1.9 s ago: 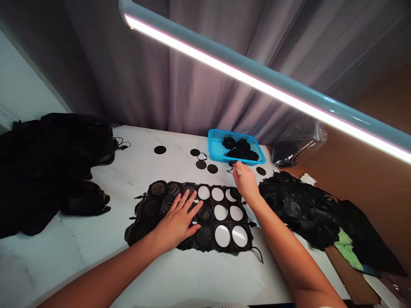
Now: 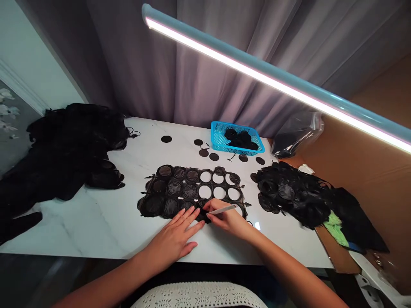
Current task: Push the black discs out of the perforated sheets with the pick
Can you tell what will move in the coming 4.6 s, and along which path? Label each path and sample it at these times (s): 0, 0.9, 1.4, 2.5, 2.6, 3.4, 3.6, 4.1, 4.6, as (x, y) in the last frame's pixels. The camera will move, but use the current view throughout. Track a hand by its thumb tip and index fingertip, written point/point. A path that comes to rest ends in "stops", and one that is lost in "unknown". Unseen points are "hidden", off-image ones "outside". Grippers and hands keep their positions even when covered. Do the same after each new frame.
slim white pick: (222, 210) (238, 181) (203, 208) (251, 178) (264, 179) (203, 188) (203, 188) (217, 163) (204, 171)
thin black disc: (204, 212) (234, 171) hidden hidden hidden hidden hidden hidden hidden
thin black disc: (188, 206) (188, 206) (186, 212) (234, 178) (248, 182) hidden hidden hidden hidden
thin black disc: (191, 190) (191, 190) (191, 190) (191, 190) (191, 190) (187, 193) (187, 193) (211, 159) hidden
left hand: (196, 242)/(205, 223) (195, 241)/(205, 225) (179, 241)/(185, 222) (176, 238)/(184, 223) (176, 236)/(184, 222) (180, 217)/(189, 201) (180, 216)/(189, 201) (182, 214)/(189, 199) (185, 199)/(190, 185)
right hand: (209, 215)/(207, 216) (230, 181)/(226, 183) (190, 215)/(192, 219) (240, 178)/(239, 182) (252, 180)/(253, 185) (192, 195)/(195, 198) (191, 195)/(194, 198) (210, 164)/(208, 166) (194, 178)/(194, 181)

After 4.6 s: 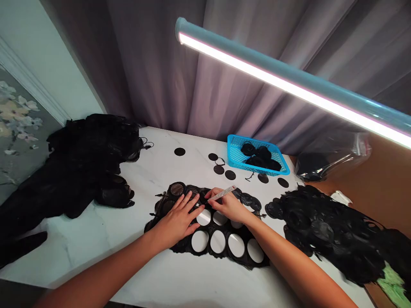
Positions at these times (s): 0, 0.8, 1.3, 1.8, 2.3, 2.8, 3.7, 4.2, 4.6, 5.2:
slim white pick: (222, 193) (215, 217) (209, 185) (204, 191) (201, 201) (202, 177) (187, 188) (201, 166) (182, 209) (182, 208)
thin black disc: (205, 196) (205, 195) (196, 185) hidden hidden hidden hidden hidden hidden hidden
thin black disc: (191, 191) (191, 191) (191, 191) (191, 194) (191, 195) (191, 177) hidden hidden hidden hidden
thin black disc: (177, 189) (177, 189) (177, 189) (177, 189) (177, 189) (177, 189) (175, 192) (200, 159) hidden hidden
left hand: (199, 224)/(205, 207) (198, 224)/(205, 208) (191, 222)/(193, 202) (189, 224)/(191, 205) (188, 224)/(190, 206) (184, 223)/(183, 205) (176, 222)/(178, 206) (174, 223)/(177, 207) (168, 241)/(169, 224) (166, 243)/(169, 226)
right hand: (210, 201)/(211, 205) (208, 206)/(205, 209) (203, 186)/(201, 188) (193, 199)/(196, 202) (191, 203)/(190, 206) (196, 175)/(194, 178) (176, 196)/(179, 198) (196, 168)/(193, 170) (173, 211)/(171, 215) (169, 218)/(174, 221)

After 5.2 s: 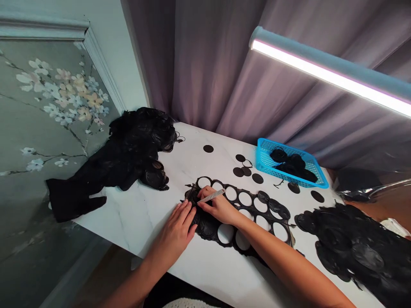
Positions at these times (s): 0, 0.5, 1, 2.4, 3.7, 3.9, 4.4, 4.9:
slim white pick: (212, 196) (215, 185) (229, 202) (247, 186) (221, 241) (224, 234) (206, 216) (206, 218)
thin black disc: (195, 196) (209, 188) hidden hidden hidden hidden hidden hidden
thin black disc: hidden hidden (212, 200) (234, 183) hidden hidden hidden hidden
thin black disc: (207, 228) (207, 228) (207, 228) (207, 228) (207, 225) (212, 217) hidden hidden
left hand: (195, 223)/(198, 209) (194, 223)/(197, 209) (208, 229)/(213, 212) (206, 232)/(212, 215) (197, 251)/(207, 237) (197, 250)/(207, 237) (185, 249)/(192, 232) (181, 247)/(189, 232)
right hand: (200, 202)/(204, 205) (213, 183)/(210, 186) (218, 204)/(215, 207) (241, 185)/(237, 186) (210, 235)/(208, 240) (219, 219)/(214, 220) (198, 215)/(193, 218) (193, 226)/(197, 230)

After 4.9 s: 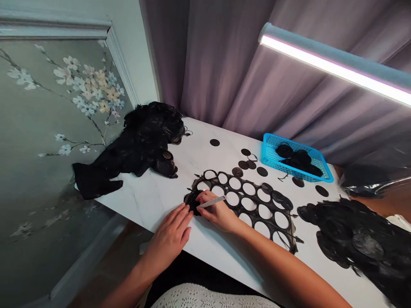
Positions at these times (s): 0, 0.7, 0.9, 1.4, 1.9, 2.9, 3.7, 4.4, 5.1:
slim white pick: (212, 202) (210, 203) (211, 207) (216, 199) outside (317, 197) outside (306, 202) (310, 195)
black perforated sheet: (240, 206) (240, 206) (240, 205) (239, 207) (241, 202) (232, 194) (241, 195) (229, 195) (229, 195)
thin black disc: (194, 202) (193, 201) (194, 201) (205, 194) hidden hidden hidden hidden hidden
left hand: (188, 226)/(195, 213) (189, 226)/(196, 213) (189, 226)/(196, 214) (188, 225)/(195, 214) (194, 210)/(197, 208) (271, 178)/(276, 182) (289, 185)/(297, 188) (272, 217)/(281, 209) (270, 217)/(282, 210)
right hand: (200, 208)/(203, 211) (198, 208)/(202, 212) (199, 209)/(201, 213) (211, 194)/(207, 195) (379, 230)/(378, 240) (296, 187)/(294, 193) outside/(395, 226) (287, 197)/(287, 202) (307, 188)/(303, 192)

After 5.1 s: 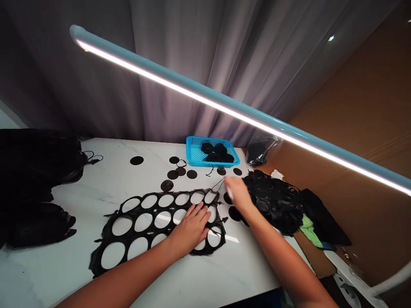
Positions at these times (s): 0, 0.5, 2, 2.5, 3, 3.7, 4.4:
slim white pick: (229, 190) (234, 217) (241, 249) (236, 253) (268, 209) (219, 253) (215, 274)
left hand: (207, 228)/(213, 215) (206, 246)/(212, 227) (201, 270)/(214, 251) (201, 271)/(214, 252) (200, 272)/(214, 255) (187, 281)/(198, 259) (186, 281)/(197, 260)
right hand: (226, 185)/(225, 189) (216, 220)/(223, 226) (222, 248)/(229, 256) (221, 249)/(226, 256) (255, 202)/(255, 207) (204, 254)/(212, 260) (201, 260)/(200, 269)

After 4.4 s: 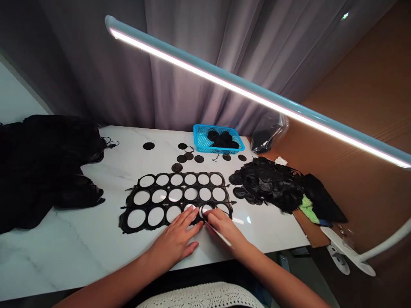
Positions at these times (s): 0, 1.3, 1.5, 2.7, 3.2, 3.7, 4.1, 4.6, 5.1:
slim white pick: (219, 234) (219, 197) (220, 200) (236, 166) (219, 178) (213, 186) (227, 161) (205, 174) (202, 186)
left hand: (194, 240)/(204, 224) (200, 223)/(204, 204) (200, 222)/(203, 204) (204, 205)/(205, 190) (203, 206)/(204, 191) (203, 206)/(205, 191) (202, 207)/(205, 192) (192, 205)/(191, 190) (191, 207)/(191, 191)
right hand: (207, 225)/(207, 231) (207, 199)/(212, 202) (207, 200)/(211, 203) (222, 164)/(225, 166) (204, 182)/(209, 185) (203, 188)/(204, 190) (217, 158)/(220, 162) (193, 181)/(199, 182) (191, 188)/(194, 191)

